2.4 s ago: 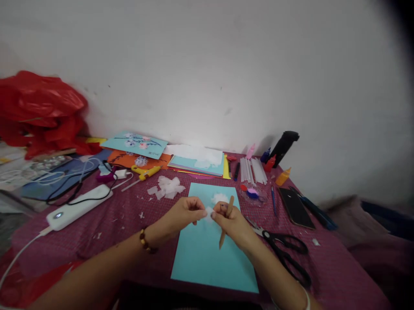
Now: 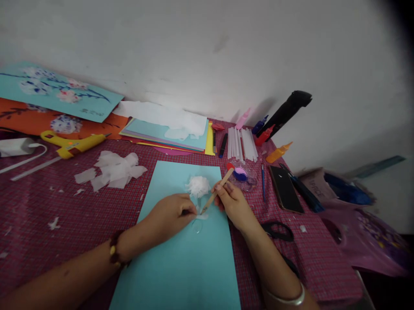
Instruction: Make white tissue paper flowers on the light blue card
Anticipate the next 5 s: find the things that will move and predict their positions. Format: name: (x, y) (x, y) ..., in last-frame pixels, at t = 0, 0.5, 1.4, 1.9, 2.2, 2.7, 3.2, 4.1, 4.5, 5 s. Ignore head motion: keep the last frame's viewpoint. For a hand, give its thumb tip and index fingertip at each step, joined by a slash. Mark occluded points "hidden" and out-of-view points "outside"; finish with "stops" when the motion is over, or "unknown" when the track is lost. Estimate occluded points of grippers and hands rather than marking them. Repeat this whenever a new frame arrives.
flat wooden stick: (217, 190) (214, 192) (221, 191) (219, 191) (219, 191) (219, 192) (228, 188) (211, 211) (237, 229) (238, 255)
small white tissue piece: hidden hidden hidden hidden hidden hidden (144, 169) (189, 200) (214, 229) (220, 248)
left hand: (192, 215)/(195, 222) (194, 214)/(196, 220) (191, 216)/(193, 218) (118, 153)/(119, 158) (129, 173)/(135, 175) (133, 172)/(140, 174) (147, 160)/(142, 175) (166, 198)/(174, 179) (203, 226)/(205, 233) (217, 248)/(226, 247)
right hand: (215, 185)/(213, 192) (211, 186)/(210, 195) (219, 183)/(217, 191) (217, 184)/(217, 191) (217, 184)/(217, 191) (217, 184)/(216, 191) (224, 182)/(224, 189) (195, 198)/(202, 206) (221, 223)/(227, 229) (222, 239)/(224, 241)

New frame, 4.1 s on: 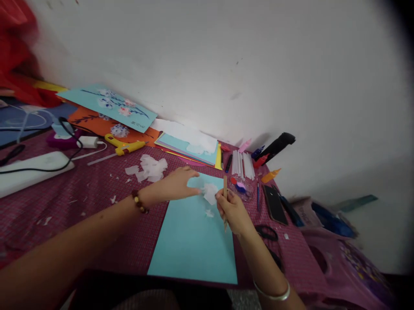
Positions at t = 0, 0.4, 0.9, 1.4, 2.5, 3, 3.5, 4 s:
flat wooden stick: (225, 202) (241, 217) (241, 232) (250, 219) (235, 209) (246, 210) (262, 215) (253, 215)
small white tissue piece: (211, 194) (225, 214) (229, 224) (201, 186) (204, 194) (222, 215) (232, 206) (225, 221)
left hand: (195, 191)/(198, 180) (220, 211)/(221, 216) (229, 223)/(234, 225) (199, 183)/(198, 186) (202, 195)/(200, 196) (222, 215)/(221, 219) (228, 206)/(229, 210) (226, 218)/(224, 221)
right hand: (215, 193)/(219, 199) (231, 211)/(234, 217) (233, 219)/(232, 225) (252, 209)/(238, 212) (233, 205)/(229, 206) (243, 206)/(239, 207) (259, 210)/(253, 210) (250, 210)/(246, 212)

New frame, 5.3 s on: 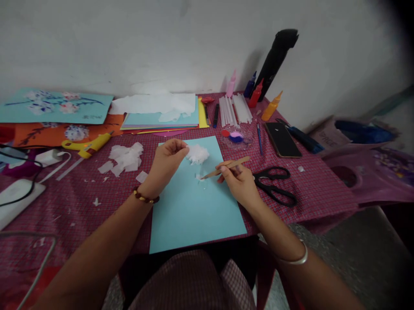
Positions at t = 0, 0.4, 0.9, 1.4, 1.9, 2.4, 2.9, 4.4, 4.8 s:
flat wooden stick: (225, 169) (233, 169) (247, 167) (238, 168) (232, 167) (231, 167) (235, 165) (212, 190) (179, 210)
small white tissue piece: (192, 152) (205, 162) (219, 186) (213, 180) (209, 181) (202, 179) stops
small white tissue piece: (142, 177) (142, 177) (142, 177) (142, 177) (142, 177) (142, 177) hidden (144, 177) (157, 219)
left hand: (191, 150)/(188, 151) (201, 160)/(200, 161) (213, 185)/(215, 189) (209, 177)/(211, 180) (209, 174)/(210, 177) (192, 199)/(209, 168) (176, 171)/(184, 153) (141, 181)/(142, 186) (154, 221)/(156, 221)
right hand: (221, 167)/(218, 168) (229, 168)/(223, 169) (243, 163)/(238, 167) (233, 166)/(230, 169) (227, 166)/(225, 168) (224, 166)/(223, 168) (234, 162)/(232, 166) (206, 190)/(201, 190) (163, 220)/(168, 215)

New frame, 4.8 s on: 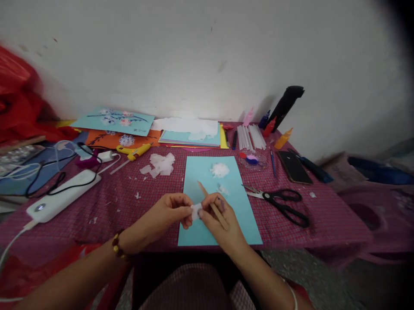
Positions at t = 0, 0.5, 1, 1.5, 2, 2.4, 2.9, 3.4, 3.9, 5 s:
flat wooden stick: (213, 206) (258, 195) (235, 204) (241, 204) (243, 199) (249, 195) (228, 172) (225, 169) (226, 169) (232, 169)
small white tissue piece: (196, 211) (198, 193) (210, 174) (213, 183) (222, 185) (224, 188) stops
left hand: (195, 211)/(193, 213) (199, 194)/(198, 196) (205, 179)/(209, 182) (208, 187)/(211, 191) (216, 188)/(218, 193) (219, 192)/(220, 197) (219, 192)/(220, 196) (209, 193)/(217, 191) (208, 193)/(215, 191) (210, 189)/(219, 188)
right hand: (201, 212)/(205, 209) (256, 199)/(247, 193) (232, 207)/(224, 202) (236, 202)/(227, 198) (238, 199)/(230, 195) (243, 195)/(237, 192) (224, 172)/(225, 177) (222, 168)/(221, 173) (222, 170)/(222, 175) (227, 168)/(229, 175)

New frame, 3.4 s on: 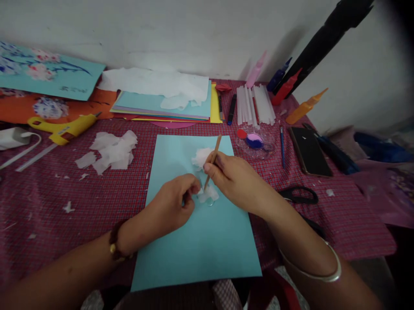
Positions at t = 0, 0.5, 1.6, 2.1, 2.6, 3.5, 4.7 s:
flat wooden stick: (212, 164) (213, 164) (223, 164) (220, 164) (222, 166) (224, 162) (212, 171)
small white tissue piece: hidden hidden hidden hidden (109, 162) (204, 193) (204, 195)
left hand: (186, 198)/(198, 196) (184, 198)/(195, 196) (187, 193)/(201, 190) (107, 166)/(111, 159) (111, 156)/(111, 166) (198, 200)/(202, 207) (197, 179)/(190, 193)
right hand: (206, 164)/(205, 170) (205, 166)/(207, 173) (214, 162)/(218, 173) (214, 162)/(217, 171) (214, 162)/(218, 172) (218, 159)/(219, 167) (205, 178)/(208, 184)

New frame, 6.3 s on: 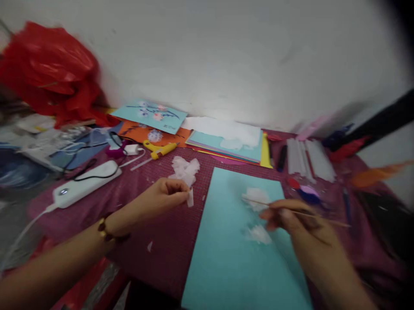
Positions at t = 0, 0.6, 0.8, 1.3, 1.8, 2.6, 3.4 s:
flat wooden stick: (294, 213) (285, 230) (338, 249) (296, 286) (350, 274) (320, 250) (352, 272)
small white tissue piece: (190, 197) (260, 234) (252, 205) (247, 215) (255, 233) (258, 232) (274, 241)
left hand: (188, 196)/(188, 205) (257, 233)/(243, 230) (250, 208)/(243, 207) (242, 211)/(241, 215) (243, 224)/(245, 229) (250, 229)/(244, 230) (264, 233)/(262, 239)
right hand: (271, 215)/(263, 214) (271, 229)/(277, 228) (318, 238)/(301, 230) (280, 272)/(267, 262) (329, 259)/(314, 256) (305, 243)/(294, 243) (336, 262)/(322, 262)

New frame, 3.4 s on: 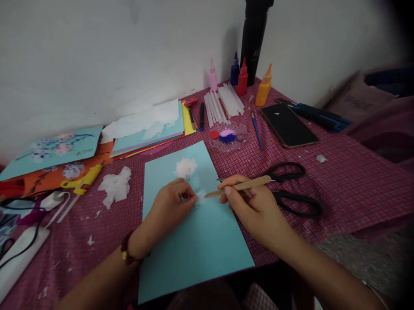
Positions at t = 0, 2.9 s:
small white tissue piece: (200, 198) (182, 206)
left hand: (194, 196)/(193, 203) (89, 179)/(89, 185)

